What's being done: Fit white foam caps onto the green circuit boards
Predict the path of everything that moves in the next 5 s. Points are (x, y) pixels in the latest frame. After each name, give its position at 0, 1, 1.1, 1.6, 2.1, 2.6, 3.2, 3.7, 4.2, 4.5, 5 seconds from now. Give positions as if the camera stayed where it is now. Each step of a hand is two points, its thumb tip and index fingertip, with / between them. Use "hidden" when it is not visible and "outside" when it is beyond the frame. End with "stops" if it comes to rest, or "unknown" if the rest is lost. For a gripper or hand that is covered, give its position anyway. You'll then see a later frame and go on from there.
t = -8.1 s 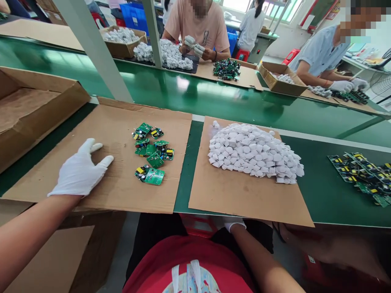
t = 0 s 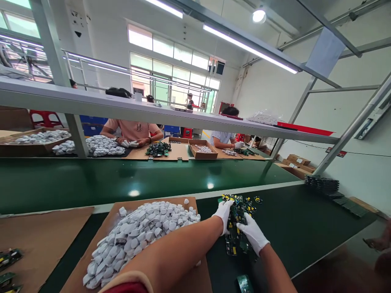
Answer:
bunch of green circuit boards: (236, 222) (181, 196) (106, 208) outside outside outside outside outside outside outside outside
left hand: (232, 200)/(230, 203) (165, 189)/(167, 181) (70, 205)/(88, 193) outside outside outside outside outside outside unknown
right hand: (236, 223)/(235, 213) (174, 206)/(178, 197) (103, 223)/(115, 209) outside unknown

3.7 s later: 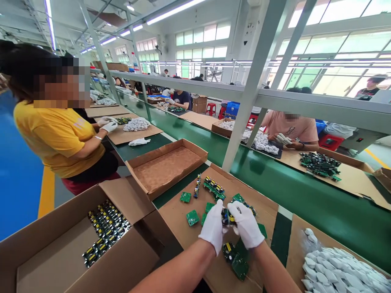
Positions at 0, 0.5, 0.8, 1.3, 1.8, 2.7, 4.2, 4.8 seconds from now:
bunch of green circuit boards: (227, 215) (218, 202) (215, 191) (226, 214) (227, 215) (220, 203) (222, 210) (227, 213)
left hand: (220, 197)/(224, 208) (217, 207)/(220, 198) (198, 191)/(195, 184) (218, 206)/(217, 213) (218, 199)/(222, 210) (213, 195)/(208, 188) (200, 188)/(199, 181) (220, 217)/(216, 197)
right hand: (230, 202)/(232, 214) (215, 185)/(221, 186) (220, 194)/(219, 186) (236, 198)/(234, 211) (230, 199)/(227, 213) (228, 189)/(225, 198) (236, 198)/(232, 193) (232, 197)/(235, 209)

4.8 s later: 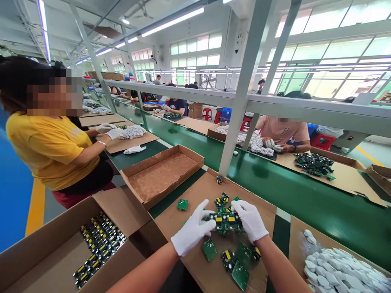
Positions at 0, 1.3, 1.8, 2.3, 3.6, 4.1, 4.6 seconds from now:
bunch of green circuit boards: (225, 220) (244, 213) (244, 213) hidden hidden hidden hidden
right hand: (230, 203)/(233, 215) (235, 198)/(236, 197) outside unknown

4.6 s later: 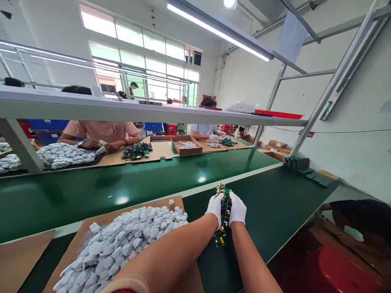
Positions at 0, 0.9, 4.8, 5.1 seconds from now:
right hand: (230, 192)/(229, 192) outside (214, 221)/(216, 214) unknown

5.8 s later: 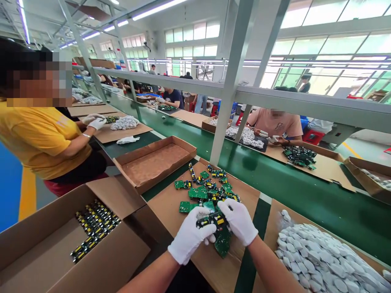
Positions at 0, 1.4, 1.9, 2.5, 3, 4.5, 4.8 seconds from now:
bunch of green circuit board strips: (212, 220) (218, 195) (212, 185) (212, 185) (210, 190) (206, 199) (204, 194)
left hand: (218, 227)/(212, 217) (233, 201)/(229, 207) (224, 187)/(224, 174) (217, 169)/(215, 168) (221, 182)/(219, 184) (207, 191)/(209, 201) (204, 183)/(206, 176)

